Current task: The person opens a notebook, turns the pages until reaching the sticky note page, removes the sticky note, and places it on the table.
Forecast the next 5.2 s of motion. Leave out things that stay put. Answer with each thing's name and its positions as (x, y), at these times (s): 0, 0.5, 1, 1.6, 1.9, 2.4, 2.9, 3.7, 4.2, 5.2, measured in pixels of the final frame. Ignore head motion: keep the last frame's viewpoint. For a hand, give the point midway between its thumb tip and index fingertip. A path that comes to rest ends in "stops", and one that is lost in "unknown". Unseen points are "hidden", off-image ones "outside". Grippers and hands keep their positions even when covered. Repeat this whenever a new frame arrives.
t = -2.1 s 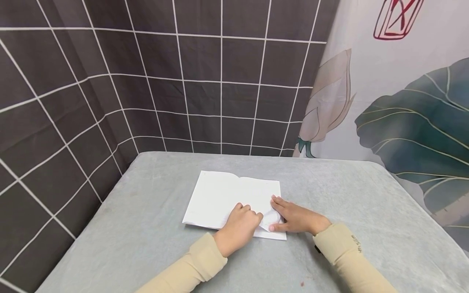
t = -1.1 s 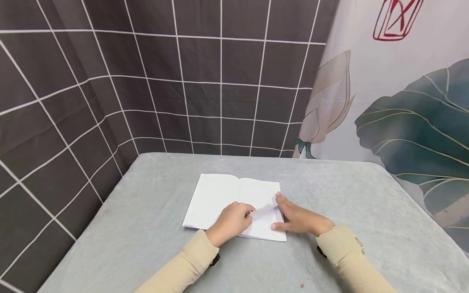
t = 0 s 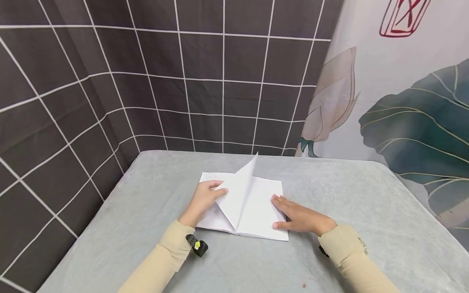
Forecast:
left hand: (229, 188) (218, 182) (208, 182) (201, 187) (199, 189) (198, 192) (198, 191) (243, 201) (267, 222) (264, 227)

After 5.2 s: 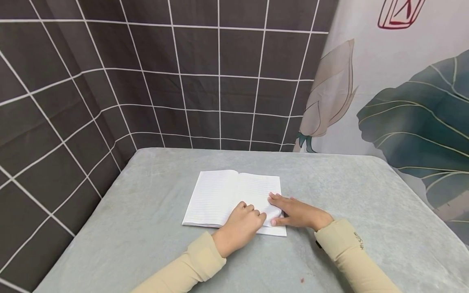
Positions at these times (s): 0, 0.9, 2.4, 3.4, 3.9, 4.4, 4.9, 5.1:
left hand: (262, 223) (257, 213) (203, 188) (194, 204) stops

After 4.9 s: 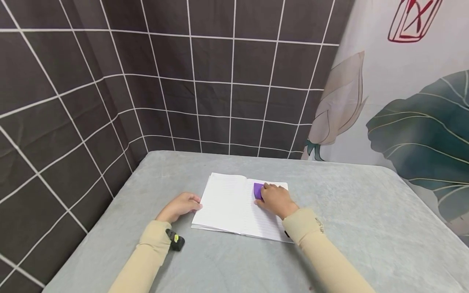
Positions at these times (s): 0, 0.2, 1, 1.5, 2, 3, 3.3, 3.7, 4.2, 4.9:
purple sticky note: (261, 191) (261, 190) (264, 186) (272, 186) (275, 184) (282, 183) (287, 185) (297, 183) (305, 185) (307, 189)
right hand: (263, 198) (264, 200) (272, 193) (281, 190) (282, 187) (292, 184) (295, 186) (305, 185) (313, 190) (314, 199)

